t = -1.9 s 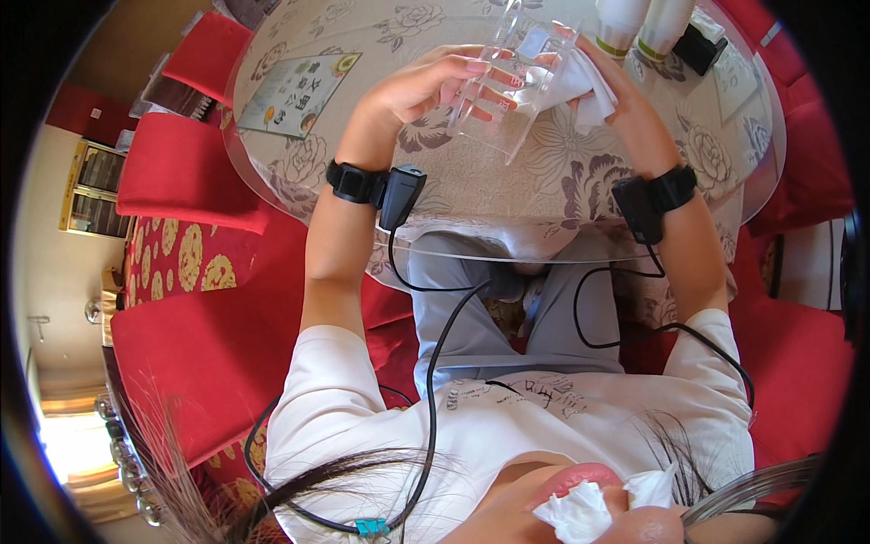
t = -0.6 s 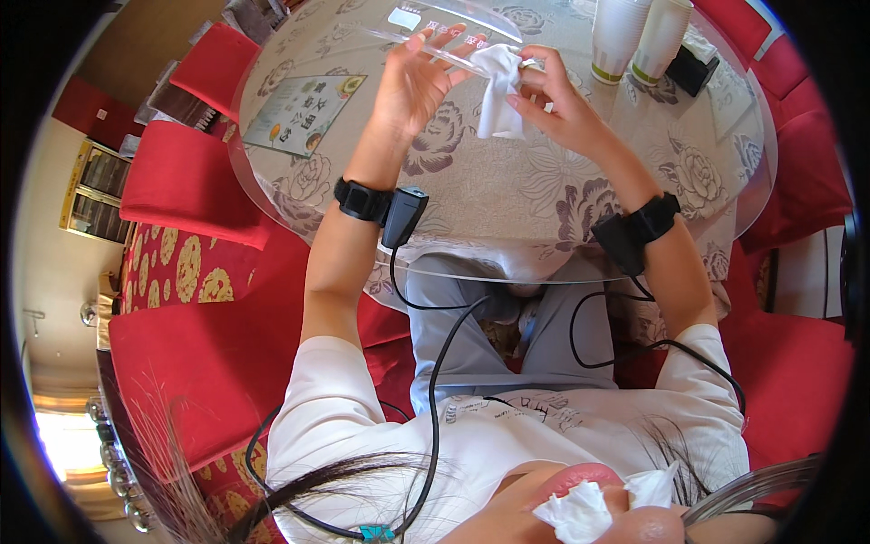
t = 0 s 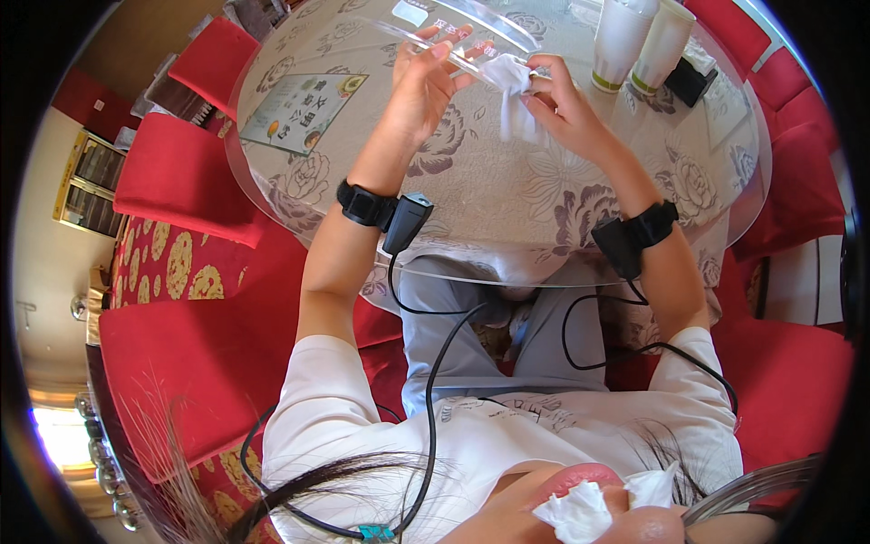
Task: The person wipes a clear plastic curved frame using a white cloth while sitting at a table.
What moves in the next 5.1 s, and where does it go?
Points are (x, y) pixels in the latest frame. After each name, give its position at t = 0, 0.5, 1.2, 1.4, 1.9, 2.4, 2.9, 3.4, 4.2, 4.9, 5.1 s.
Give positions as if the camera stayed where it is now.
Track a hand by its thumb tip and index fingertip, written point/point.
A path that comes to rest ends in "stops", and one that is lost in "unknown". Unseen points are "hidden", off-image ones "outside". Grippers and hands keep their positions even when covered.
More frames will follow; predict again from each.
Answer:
clear plastic curved frame: (449, 37) (461, 39) (456, 35) (457, 32) (452, 29) (447, 28) (455, 35) (458, 39) (422, 29) (444, 40) (457, 41)
white cloth: (511, 88) (520, 92) (517, 82) (511, 79) (509, 74) (504, 77) (508, 83) (505, 81) (507, 93) (524, 86) (535, 86)
left hand: (439, 44)/(451, 26) (450, 48)/(456, 33) (442, 43)/(449, 27) (458, 53)/(446, 26) (462, 55)/(441, 20) (462, 58)/(422, 18) (470, 74)/(432, 18) (474, 73)/(436, 18) (407, 43)/(419, 10) (465, 71)/(430, 14) (475, 77)/(440, 14)
right hand: (526, 96)/(531, 65) (533, 95)/(539, 71) (535, 97)/(540, 75) (531, 93)/(536, 71) (526, 95)/(528, 72) (524, 99)/(523, 71) (527, 94)/(525, 66) (525, 95)/(523, 65) (523, 105)/(520, 87) (533, 79)/(531, 56) (534, 74)/(535, 53)

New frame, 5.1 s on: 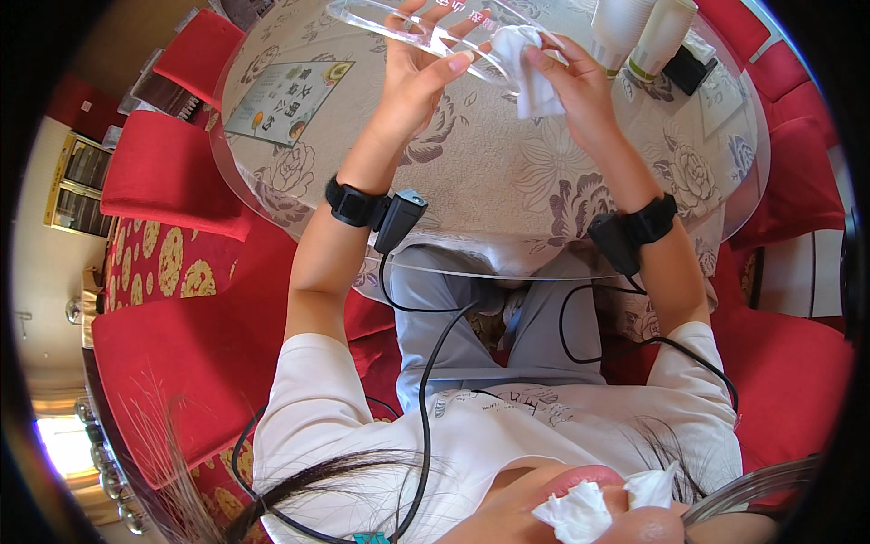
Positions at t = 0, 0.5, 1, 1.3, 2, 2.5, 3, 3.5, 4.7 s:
clear plastic curved frame: (444, 23) (485, 46) (476, 39) (474, 38) (463, 32) (433, 21) (438, 27) (448, 37) (446, 42)
white cloth: (527, 71) (529, 76) (518, 100) (517, 101) (522, 98) (531, 90) (534, 97) (548, 108) (547, 112)
left hand: (465, 61)/outside (508, 103)/(459, 9) (501, 94)/(453, 7) (500, 88)/(453, 6) (478, 70)/outside (429, 56)/outside (411, 58)/outside (434, 80)/outside (446, 85)/outside
right hand: (527, 58)/(528, 37) (517, 58)/(509, 70) (522, 61)/(511, 70) (521, 64)/(513, 70) (528, 62)/(523, 70) (549, 48)/(528, 47) (537, 53)/(516, 47) (533, 59)/(509, 57) (533, 63)/(510, 64)

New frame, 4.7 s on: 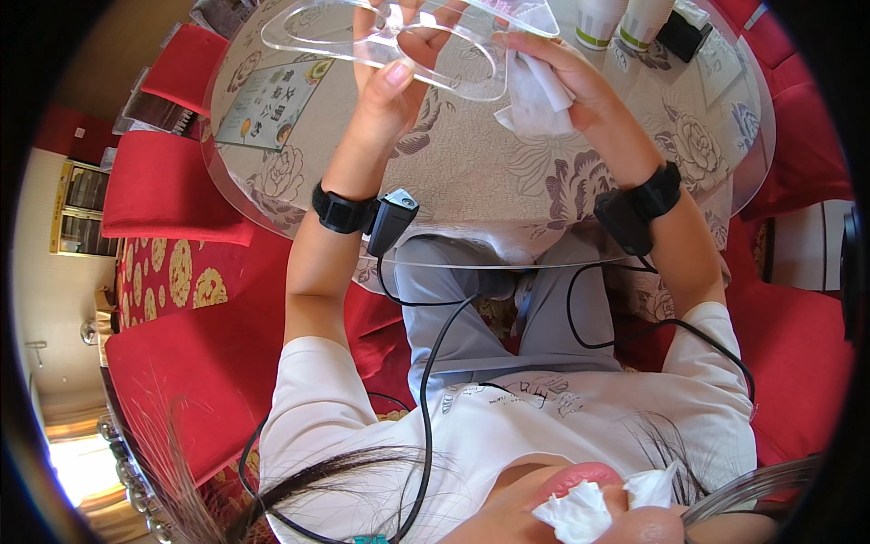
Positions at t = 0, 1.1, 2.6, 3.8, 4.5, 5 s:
clear plastic curved frame: (412, 27) (409, 23) (432, 15) stops
white cloth: (536, 90) (535, 85) (517, 71) (524, 66) (515, 72) (521, 66)
left hand: (411, 73)/outside (414, 68)/outside (392, 29)/outside (374, 15)/outside (404, 16)/(441, 2) (405, 18)/(427, 5)
right hand: (515, 39)/(491, 43) (512, 42)/(496, 42) (497, 88)/(468, 42) (499, 85)/(476, 45) (492, 90)/(468, 39) (496, 86)/(475, 48)

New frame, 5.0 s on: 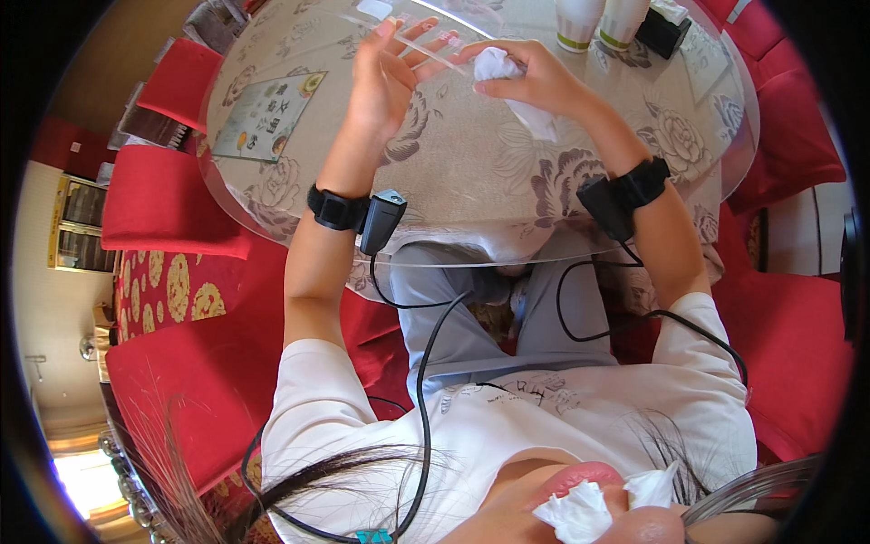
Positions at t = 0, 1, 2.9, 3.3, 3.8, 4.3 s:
clear plastic curved frame: (412, 27) (429, 32) (446, 38) (443, 32) stops
white cloth: (503, 72) (508, 73) (500, 78) (492, 71) (497, 75) (509, 89)
left hand: (391, 31)/(412, 18) (435, 85)/(367, 6) (462, 93)/(408, 7) (463, 87)/(420, 11) (482, 104)/(431, 11) (477, 93)/(433, 16)
right hand: (480, 93)/(459, 57) (494, 42)/(490, 36) (477, 53)/(487, 50) (479, 49)/(475, 50) (473, 52)/(472, 74) (480, 61)/(480, 69)

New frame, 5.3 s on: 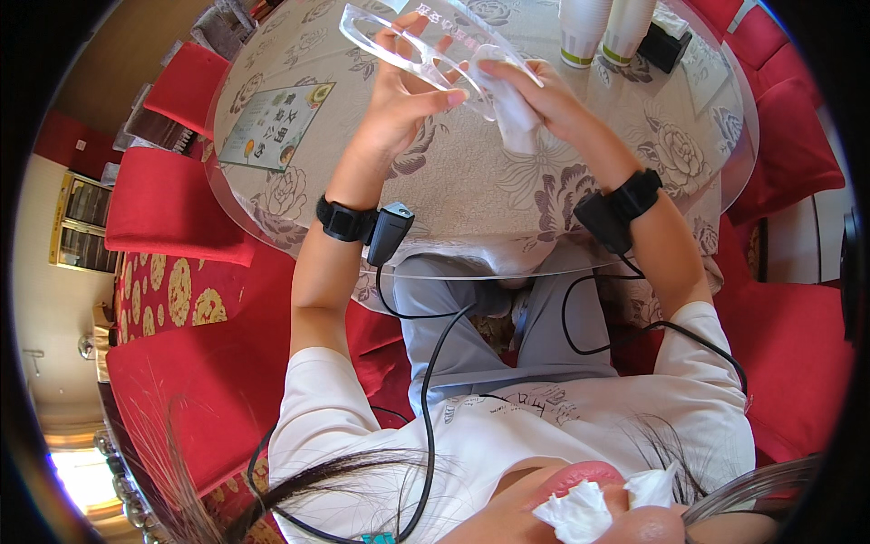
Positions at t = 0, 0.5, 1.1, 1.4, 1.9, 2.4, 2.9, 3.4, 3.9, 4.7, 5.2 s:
clear plastic curved frame: (439, 45) (452, 46) (460, 51) (458, 50) (456, 50) (456, 48) (458, 51) (456, 49) (452, 47) stops
left hand: (458, 93)/(419, 15) (471, 107)/(430, 28) (485, 119)/(442, 38) (485, 116)/(439, 40) (479, 107)/(442, 37) (476, 106)/(438, 28) (485, 118)/(448, 32) (483, 113)/(448, 32) (472, 103)/(441, 31) (466, 98)/(432, 29) (468, 102)/(433, 30)

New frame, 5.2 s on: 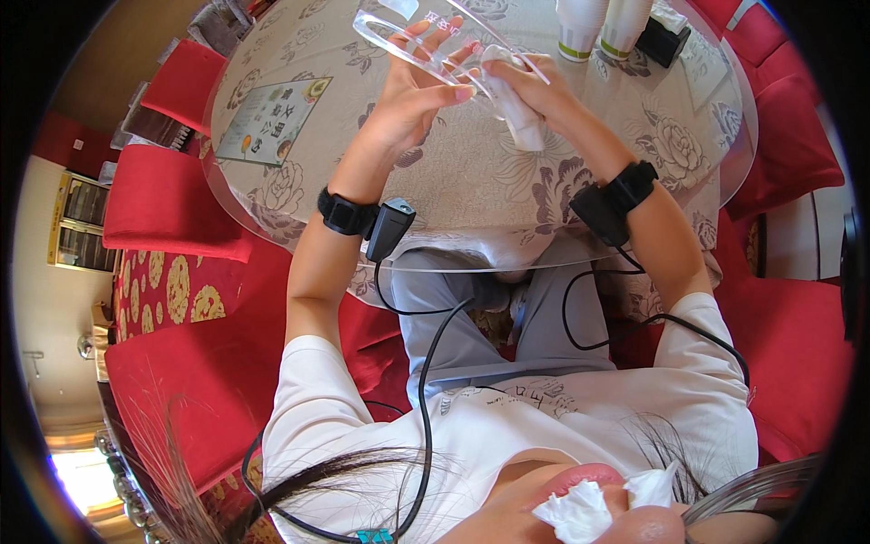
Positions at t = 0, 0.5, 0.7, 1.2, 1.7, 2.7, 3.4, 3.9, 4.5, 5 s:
clear plastic curved frame: (449, 41) (413, 32) (408, 30) (447, 38) (450, 42) (445, 39) (438, 40) (440, 41) (404, 29) (415, 33)
white cloth: (515, 101) (517, 89) (509, 83) (506, 98) (510, 100) (517, 101) (513, 99) (518, 104) (514, 82) (484, 77)
left hand: (467, 93)/(432, 22) (421, 69)/(388, 3) (423, 68)/(388, 5) (461, 87)/(423, 11) (466, 103)/(422, 15) (463, 93)/(430, 16) (448, 73)/(428, 15) (438, 69)/(425, 13) (405, 64)/(411, 9) (414, 86)/(392, 13)
right hand: (486, 68)/(491, 76) (501, 56)/(501, 61) (502, 46)/(496, 43) (487, 55)/(485, 52) (488, 63)/(488, 59) (492, 67)/(495, 64) (492, 65)/(489, 58) (494, 65)/(494, 54) (520, 44)/(502, 50) (522, 50)/(490, 43)

